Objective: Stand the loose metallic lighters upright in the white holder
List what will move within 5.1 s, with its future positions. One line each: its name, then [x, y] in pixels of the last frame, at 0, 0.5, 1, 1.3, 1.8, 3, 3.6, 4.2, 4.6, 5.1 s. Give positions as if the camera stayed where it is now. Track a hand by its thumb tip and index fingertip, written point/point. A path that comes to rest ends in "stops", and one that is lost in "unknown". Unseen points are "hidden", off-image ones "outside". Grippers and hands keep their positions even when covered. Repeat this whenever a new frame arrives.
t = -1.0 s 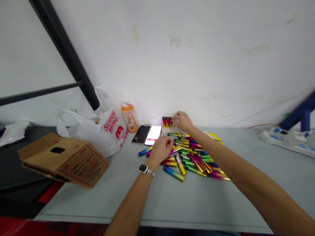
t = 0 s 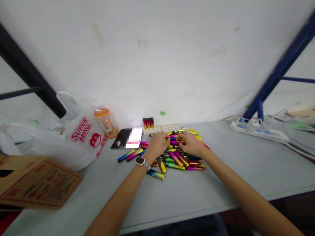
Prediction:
blue and gold metallic lighter: hidden [179, 137] [176, 132] [174, 130] hidden [176, 136] [159, 123] [154, 123] stops
left hand: [169, 139]/[169, 142] [171, 141]/[173, 140] [166, 138]/[168, 138] [166, 137]/[167, 139] [164, 139]/[165, 141] [163, 141]/[164, 144] [161, 144]/[161, 148] stops
right hand: [180, 143]/[177, 142] [181, 140]/[178, 139] [174, 130]/[176, 132] [174, 123]/[174, 126] unknown

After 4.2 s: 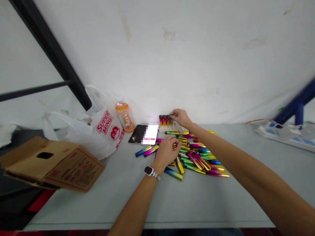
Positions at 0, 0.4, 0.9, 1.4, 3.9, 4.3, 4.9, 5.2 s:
blue and gold metallic lighter: [143, 151] [143, 151] [143, 151] [143, 152] [187, 141] [187, 140] [182, 123] [175, 120]
left hand: [180, 143]/[179, 147] [180, 144]/[179, 147] [180, 144]/[179, 148] [139, 157]/[142, 151] [188, 141]/[187, 138] [187, 139]/[185, 136] [170, 144]/[171, 146] [170, 144]/[170, 146]
right hand: [172, 117]/[170, 116] [172, 117]/[170, 117] [172, 125]/[171, 115] [151, 151]/[147, 148] [185, 134]/[181, 142] [188, 131]/[183, 141] [180, 119]/[180, 119] [175, 118]/[175, 117]

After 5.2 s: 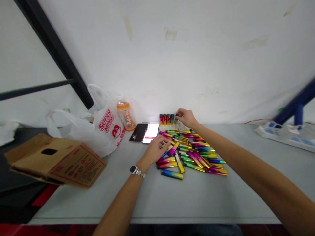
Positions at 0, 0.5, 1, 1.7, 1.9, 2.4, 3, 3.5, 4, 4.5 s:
blue and gold metallic lighter: [167, 151] [167, 151] [167, 151] [163, 151] [166, 144] [190, 133] [196, 137] [195, 137] [197, 137] [197, 133]
left hand: [170, 143]/[170, 144] [169, 143]/[169, 145] [165, 140]/[166, 143] [161, 139]/[162, 142] [159, 135]/[161, 138] [173, 136]/[174, 140] [179, 139]/[178, 145] [181, 141]/[179, 147] stops
right hand: [176, 117]/[175, 116] [176, 115]/[175, 116] [176, 123]/[176, 114] [169, 154]/[166, 149] [165, 150]/[165, 146] [190, 126]/[187, 130] [188, 132]/[190, 141] [189, 134]/[190, 141] [190, 134]/[192, 142] [190, 132]/[189, 134]

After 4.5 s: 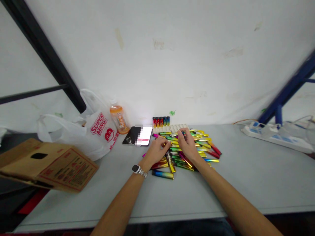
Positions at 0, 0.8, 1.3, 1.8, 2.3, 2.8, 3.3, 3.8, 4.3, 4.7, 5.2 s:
blue and gold metallic lighter: [184, 134] [172, 121] stops
blue and gold metallic lighter: [163, 174] [163, 174] [163, 174] [163, 175] [164, 151] [175, 144] [186, 137] [187, 137] [188, 137] [182, 131] [182, 132]
left hand: [171, 142]/[168, 149] [170, 143]/[167, 149] [168, 142]/[168, 147] [161, 137]/[164, 140] [158, 132]/[161, 136] [168, 137]/[171, 134] [170, 142]/[172, 142] stops
right hand: [178, 133]/[178, 135] [172, 119]/[172, 119] [172, 122]/[170, 117] [165, 171]/[167, 166] [165, 156]/[169, 155] unknown

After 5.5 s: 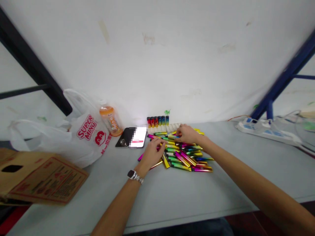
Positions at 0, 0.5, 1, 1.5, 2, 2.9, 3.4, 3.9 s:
blue and gold metallic lighter: [178, 134] [175, 117] [170, 120] [171, 120] [172, 120] [171, 120] hidden hidden
right hand: [175, 139]/[179, 137] [175, 118]/[173, 118] [173, 119]/[171, 118] [171, 118]/[170, 118] [171, 117]/[171, 118] [170, 116]/[172, 120] unknown

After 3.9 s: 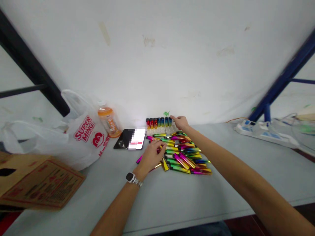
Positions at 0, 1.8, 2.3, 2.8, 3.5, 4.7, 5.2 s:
blue and gold metallic lighter: hidden hidden hidden [185, 140] [177, 125] [175, 121] [175, 121]
left hand: [167, 145]/[168, 147] [179, 144]/[181, 145] [178, 144]/[181, 145] [178, 144]/[181, 145] [174, 142]/[176, 144] [179, 144]/[179, 148] [189, 149]/[189, 152]

